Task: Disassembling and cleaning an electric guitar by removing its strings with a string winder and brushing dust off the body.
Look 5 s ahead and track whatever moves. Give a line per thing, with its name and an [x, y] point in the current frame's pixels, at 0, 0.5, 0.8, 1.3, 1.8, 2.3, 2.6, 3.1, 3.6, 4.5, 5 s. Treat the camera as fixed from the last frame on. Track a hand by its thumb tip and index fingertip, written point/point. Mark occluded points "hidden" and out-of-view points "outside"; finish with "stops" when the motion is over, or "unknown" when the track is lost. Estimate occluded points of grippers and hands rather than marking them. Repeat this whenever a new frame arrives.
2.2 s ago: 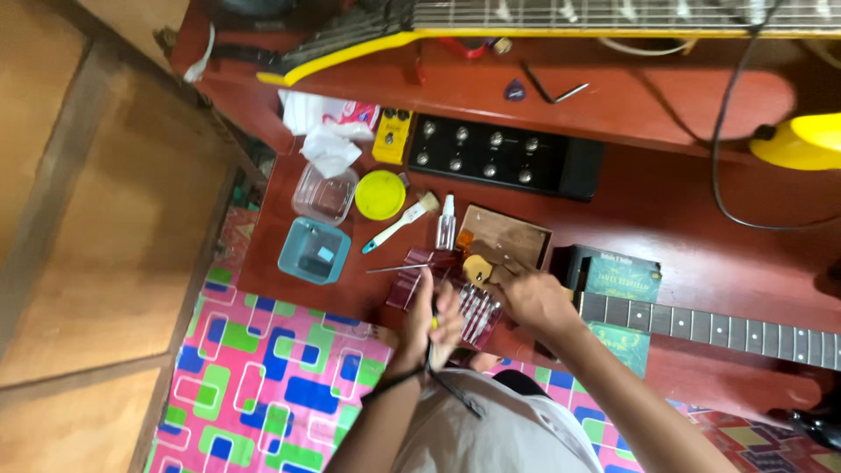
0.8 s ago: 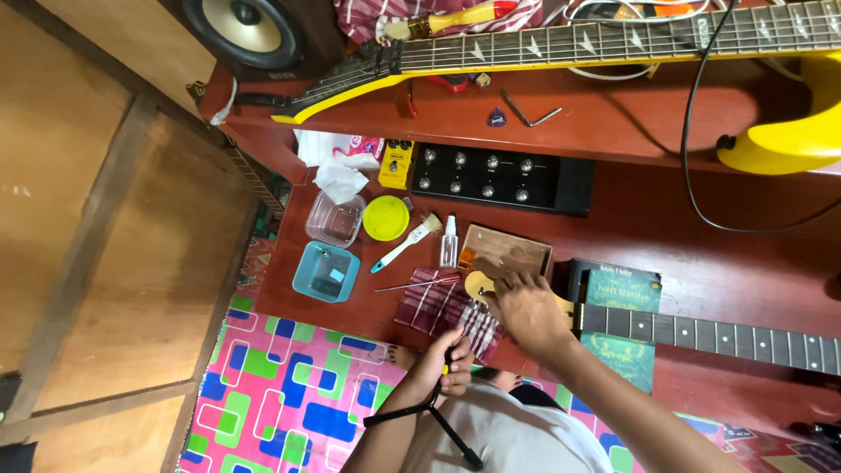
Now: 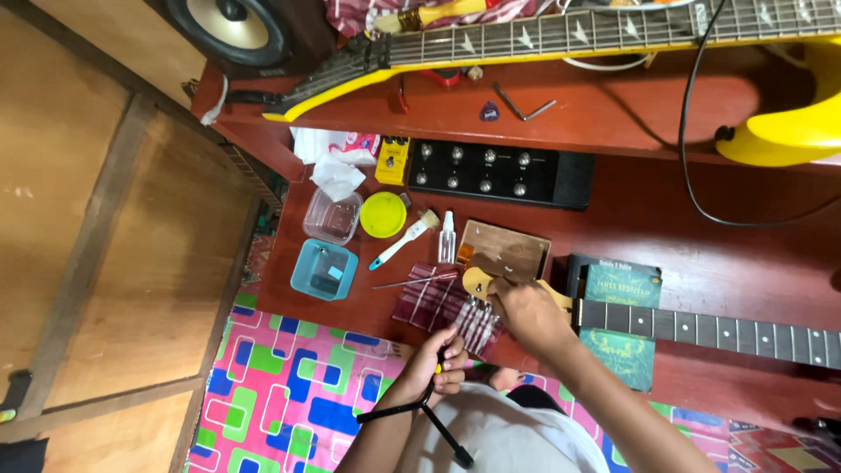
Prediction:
black Y-shaped socket wrench with yellow band: [423, 402] [409, 391] [389, 354] [362, 328] [358, 325] [395, 297] [425, 293] [440, 288] [445, 289] [478, 296] [489, 310]
left hand: [457, 325]/[447, 354] [450, 314]/[435, 343] [441, 282]/[422, 309] [418, 257]/[396, 286] [408, 257]/[389, 283] [421, 216]/[410, 245] [426, 210]/[425, 240] [408, 217]/[420, 242] [399, 220]/[421, 245] [434, 222]/[460, 255] [467, 213]/[488, 254]
right hand: [492, 296]/[496, 293] [484, 300]/[493, 272] [487, 303]/[492, 299] [488, 307]/[500, 300] [491, 301]/[502, 299] [490, 295]/[502, 294] [488, 307]/[494, 297] [490, 306]/[495, 292] [489, 300]/[499, 293] [499, 309]/[502, 289] [499, 301]/[498, 298]

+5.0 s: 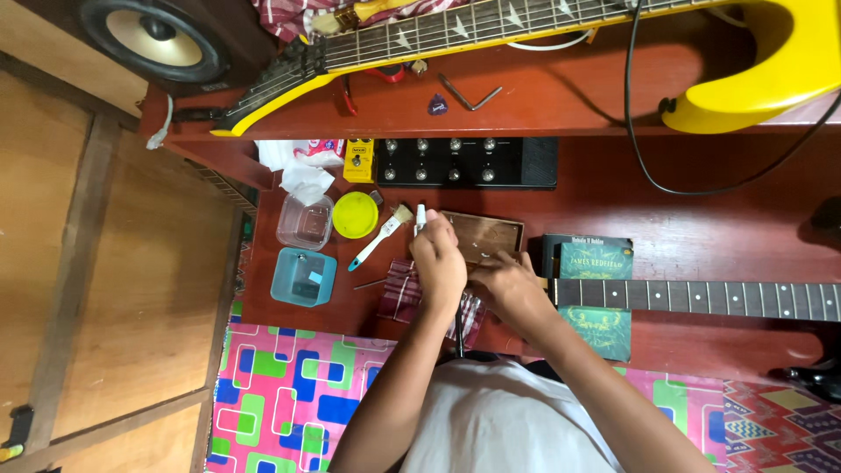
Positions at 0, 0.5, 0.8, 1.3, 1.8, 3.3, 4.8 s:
black Y-shaped socket wrench with yellow band: [459, 305] [463, 266] [478, 286] [450, 286] [477, 289] [506, 295] [453, 274]
left hand: [428, 211]/[453, 249] [464, 227]/[464, 237] [465, 296]/[471, 307] [435, 273]/[434, 292] [527, 219]/[516, 242] [559, 243]/[563, 250] [431, 168]/[456, 183]
right hand: [474, 291]/[472, 288] [467, 295]/[471, 289] [485, 290]/[484, 292] [469, 229]/[481, 263] [472, 304]/[488, 286] [486, 289]/[506, 284] [478, 324]/[481, 282]

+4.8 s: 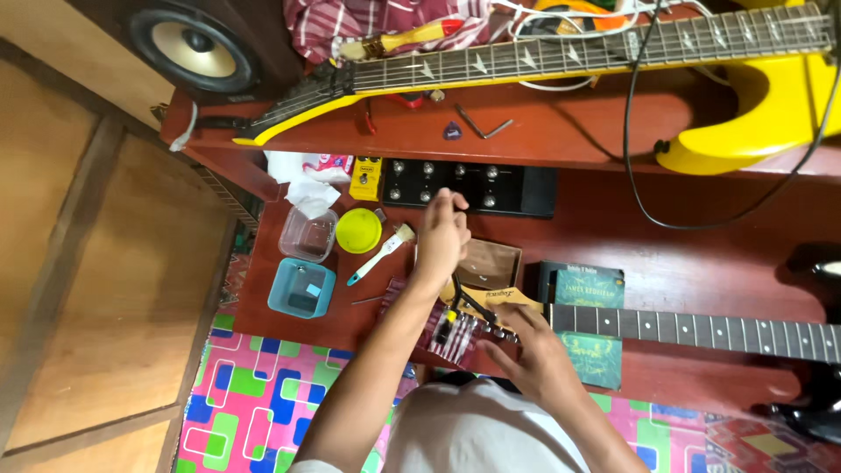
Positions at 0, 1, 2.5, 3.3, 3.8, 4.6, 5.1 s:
black Y-shaped socket wrench with yellow band: [459, 294] [400, 345] [205, 312] [294, 304] [407, 298] [428, 305] [432, 302]
small metal tuner nut: hidden hidden hidden [350, 292] [446, 289] [453, 299] hidden
left hand: [444, 191]/[466, 208] [446, 354]/[415, 271] [208, 293]/[229, 287] [321, 294]/[331, 284] [438, 290]/[437, 286] [445, 302]/[447, 296] [444, 305]/[447, 300]
right hand: [482, 345]/[486, 304] [464, 298]/[470, 295] [305, 278]/[299, 277] [351, 298]/[358, 296] [449, 297]/[449, 290] [448, 302]/[454, 294] [453, 305]/[451, 297]

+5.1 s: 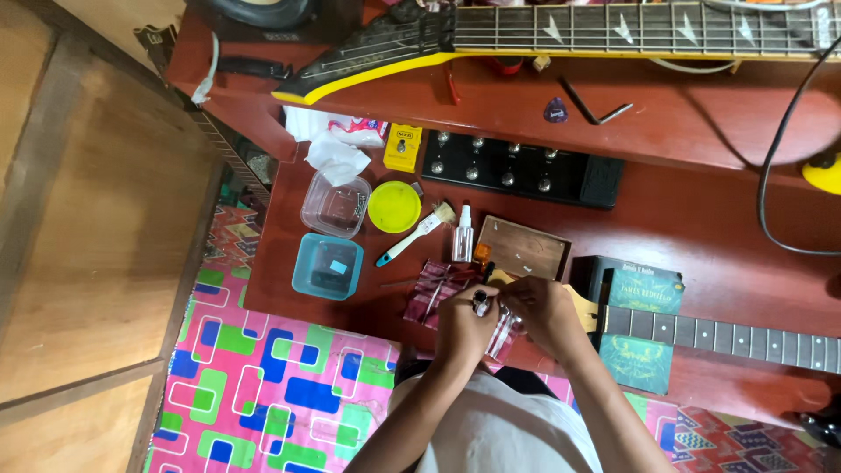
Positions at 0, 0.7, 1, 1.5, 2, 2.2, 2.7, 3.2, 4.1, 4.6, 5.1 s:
black Y-shaped socket wrench with yellow band: [481, 297] [478, 293] [480, 292] [485, 293] [488, 295] [488, 312] [458, 306] [435, 324] [452, 326] [446, 333] [449, 319]
left hand: [494, 301]/[498, 295] [494, 298]/[496, 292] [494, 295]/[498, 290] [494, 297]/[497, 293] [493, 297]/[495, 293] [496, 310]/[500, 300] [468, 315]/[471, 294] [442, 323]/[458, 312] [461, 327]/[472, 314] [455, 332]/[466, 320] [454, 320]/[467, 310]

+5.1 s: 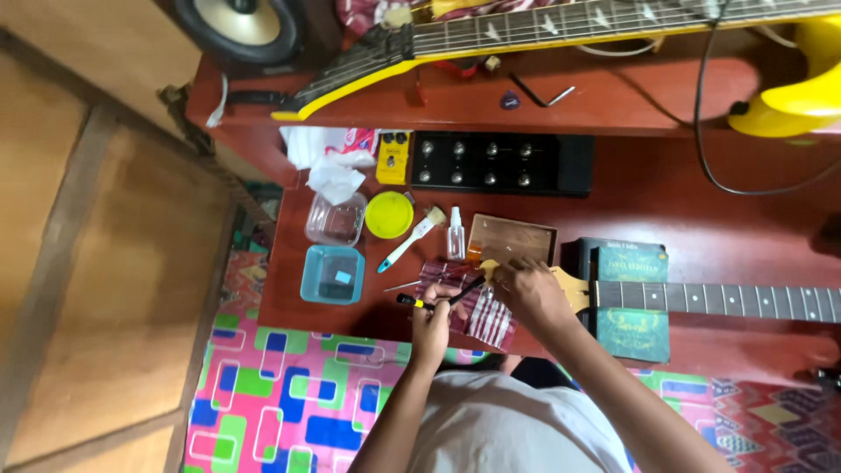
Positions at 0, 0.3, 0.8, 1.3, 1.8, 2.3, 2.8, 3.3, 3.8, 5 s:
black Y-shaped socket wrench with yellow band: [444, 305] [430, 301] [414, 302] [406, 308] [407, 307] [416, 311] [420, 312] [432, 309] [444, 312] [483, 291]
left hand: [449, 305]/[460, 295] [437, 301]/[450, 291] [423, 302]/[437, 292] [413, 310]/[427, 301] [414, 308]/[428, 302] [424, 312]/[438, 304] [429, 315]/[445, 307] [442, 310]/[456, 302] [453, 314]/[465, 302] [489, 292]/[493, 291]

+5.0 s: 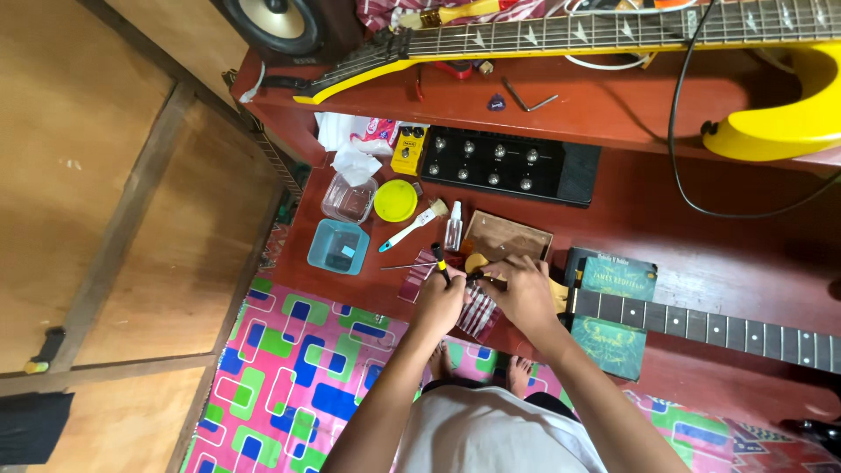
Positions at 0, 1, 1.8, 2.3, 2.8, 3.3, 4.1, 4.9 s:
black Y-shaped socket wrench with yellow band: [457, 279] [478, 264] [468, 263] [475, 268] [464, 267] [475, 260] [462, 260] [390, 231]
left hand: [461, 280]/[468, 281] [475, 261]/[477, 257] [481, 213]/[474, 232] [551, 209]/[546, 224] [448, 260]/[455, 274] [485, 196]/[492, 209] [453, 241]/[460, 248] [397, 159]/[414, 172]
right hand: [481, 287]/[485, 274] [480, 284]/[485, 276] [504, 277]/[502, 274] [486, 266]/[491, 240] [484, 241]/[544, 199] [497, 296]/[501, 325] [480, 222]/[494, 207] [477, 277]/[484, 266]

